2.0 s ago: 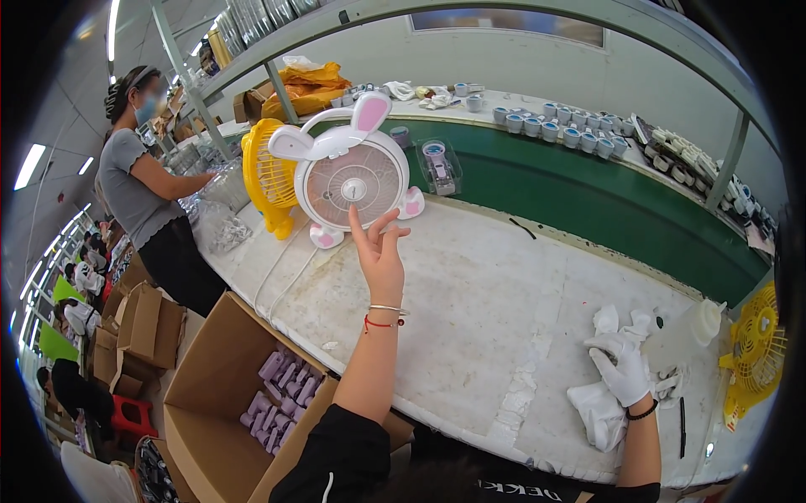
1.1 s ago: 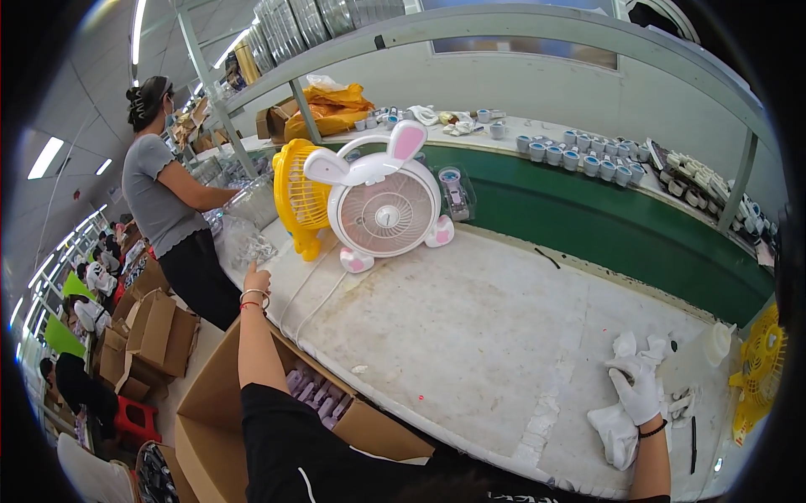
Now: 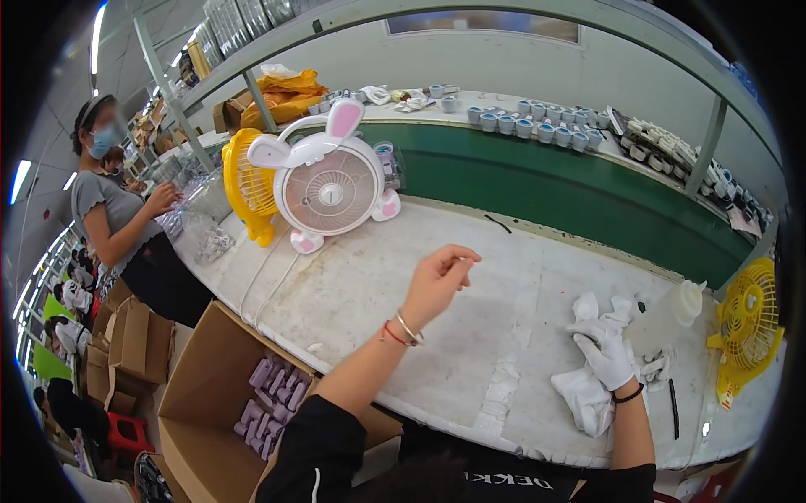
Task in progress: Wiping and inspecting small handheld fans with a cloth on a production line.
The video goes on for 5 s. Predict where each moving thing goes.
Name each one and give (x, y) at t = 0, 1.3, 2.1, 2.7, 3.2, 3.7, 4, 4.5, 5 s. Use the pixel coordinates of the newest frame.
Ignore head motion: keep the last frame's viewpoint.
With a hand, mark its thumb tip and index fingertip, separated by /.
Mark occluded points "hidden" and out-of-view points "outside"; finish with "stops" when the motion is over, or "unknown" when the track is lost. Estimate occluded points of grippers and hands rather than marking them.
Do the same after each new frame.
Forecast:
left hand: (466, 262)/(473, 262) (423, 242)/(405, 220) (429, 246)/(415, 223) (431, 248)/(422, 225) (436, 263)/(440, 239) (444, 272)/(454, 259) (442, 272)/(452, 261) (460, 271)/(464, 260) (463, 272)/(468, 262)
right hand: (579, 338)/(571, 330) (579, 342)/(573, 333) (578, 344)/(572, 334) (579, 343)/(573, 335) (569, 339)/(564, 332) (562, 341)/(557, 335) (561, 337)/(557, 331) (577, 346)/(572, 337) (577, 347)/(572, 338)

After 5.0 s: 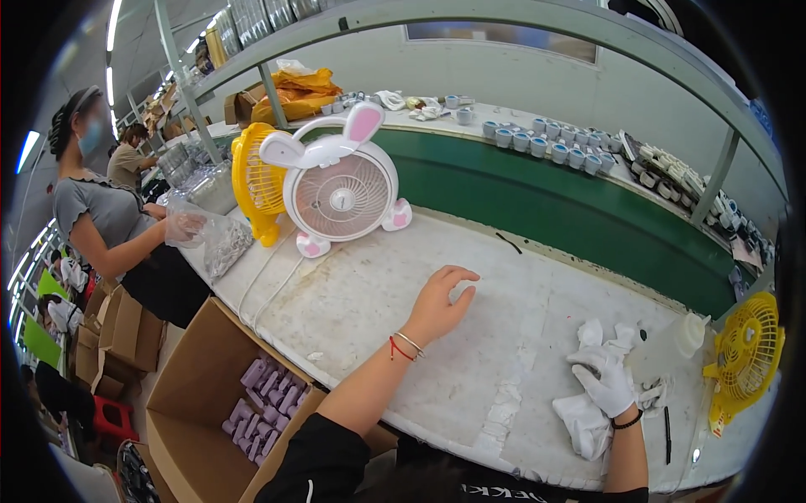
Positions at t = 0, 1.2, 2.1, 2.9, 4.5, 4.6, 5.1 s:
left hand: (470, 289)/(474, 278) (470, 289)/(474, 280) (225, 281)/(220, 257) (261, 249)/(262, 253) unknown

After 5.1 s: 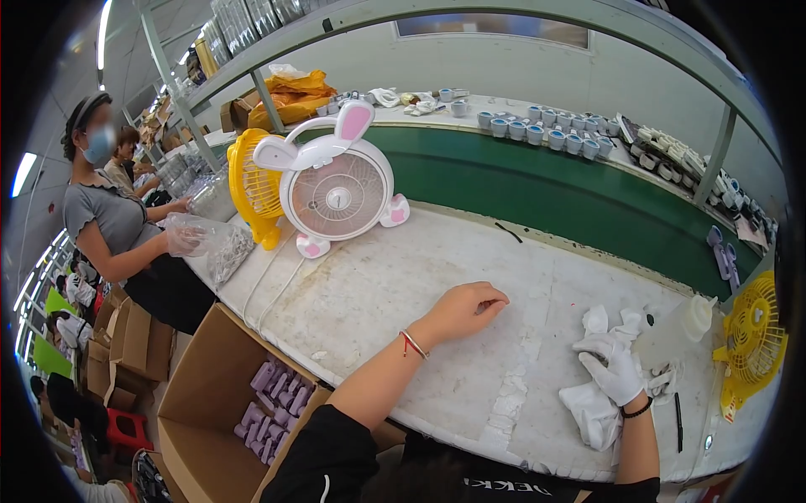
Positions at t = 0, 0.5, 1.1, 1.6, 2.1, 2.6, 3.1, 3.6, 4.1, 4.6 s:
left hand: (499, 305)/(504, 305) (469, 274)/(473, 244) (256, 132)/(260, 125) (436, 210)/(438, 202) (469, 278)/(475, 272) (475, 281)/(481, 276) (461, 279)/(468, 276) (461, 279)/(467, 278) (463, 282)/(469, 281) (429, 282)/(437, 281)

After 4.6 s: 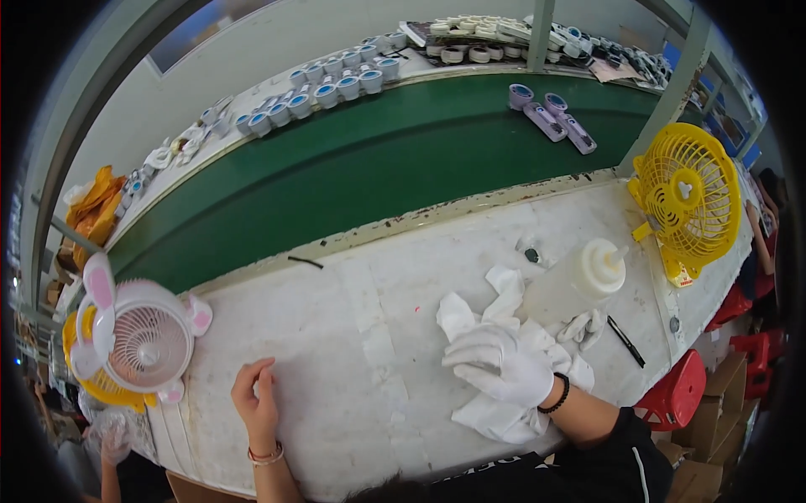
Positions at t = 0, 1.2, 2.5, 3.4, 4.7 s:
purple handheld fan: (536, 112) (536, 112) (536, 112) (455, 255) (469, 497)
left hand: (267, 370)/(273, 362) (277, 353)/(283, 346) (481, 181)/(480, 170) (420, 297)/(399, 247) (448, 473)/(437, 437)
right hand: (460, 373)/(452, 363) (501, 316)/(482, 308) (487, 334)/(477, 309) (488, 316)/(507, 263) (477, 440)/(488, 389)

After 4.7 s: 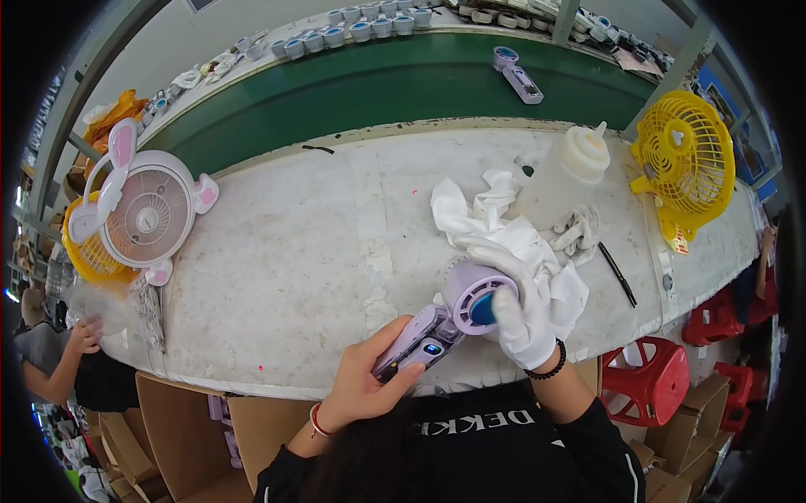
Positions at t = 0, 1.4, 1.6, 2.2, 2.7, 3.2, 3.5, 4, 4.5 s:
purple handheld fan: (441, 327) (432, 341) (409, 325) (407, 335) (403, 328) (424, 347) (423, 364) (397, 317) (390, 308)
left hand: (421, 365)/(414, 317) (414, 386)/(387, 334) (412, 371)/(376, 324) (415, 370)/(383, 327) (406, 363)/(373, 321) (391, 348)/(421, 320) (389, 360)/(422, 341) (351, 312)/(415, 312) (362, 306)/(412, 319)
right hand: (457, 317)/(472, 249) (472, 276)/(464, 258) (445, 341)/(444, 308) (431, 359)/(445, 342) (488, 314)/(500, 288) (445, 312)/(456, 241) (448, 354)/(449, 261) (435, 272)/(445, 201) (389, 344)/(389, 277)

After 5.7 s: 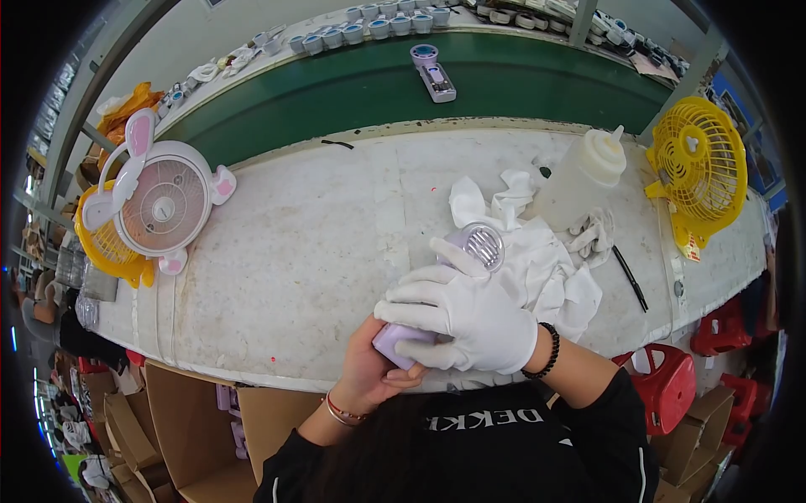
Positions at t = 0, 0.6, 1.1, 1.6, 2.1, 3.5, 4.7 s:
purple handheld fan: (437, 294) (415, 284) (410, 282) (414, 281) (421, 280) (305, 99) (305, 99)
purple handheld fan: (433, 74) (433, 74) (433, 74) (433, 74) (433, 74) (364, 87) (477, 358)
translucent squeeze bottle: (579, 179) (580, 178) (601, 188) (595, 185) (579, 181) stops
left hand: (382, 301)/(432, 323) (371, 300)/(437, 302) (367, 297)/(435, 298) (371, 293)/(439, 295) (370, 295)/(426, 306) (381, 100)/(355, 101) (432, 386)/(436, 331)
right hand: (408, 348)/(388, 312) (564, 174)/(619, 150) (629, 168)/(640, 162) (609, 170)/(631, 157) (439, 370)/(417, 331) (461, 261)/(457, 216) (491, 372)/(490, 311)

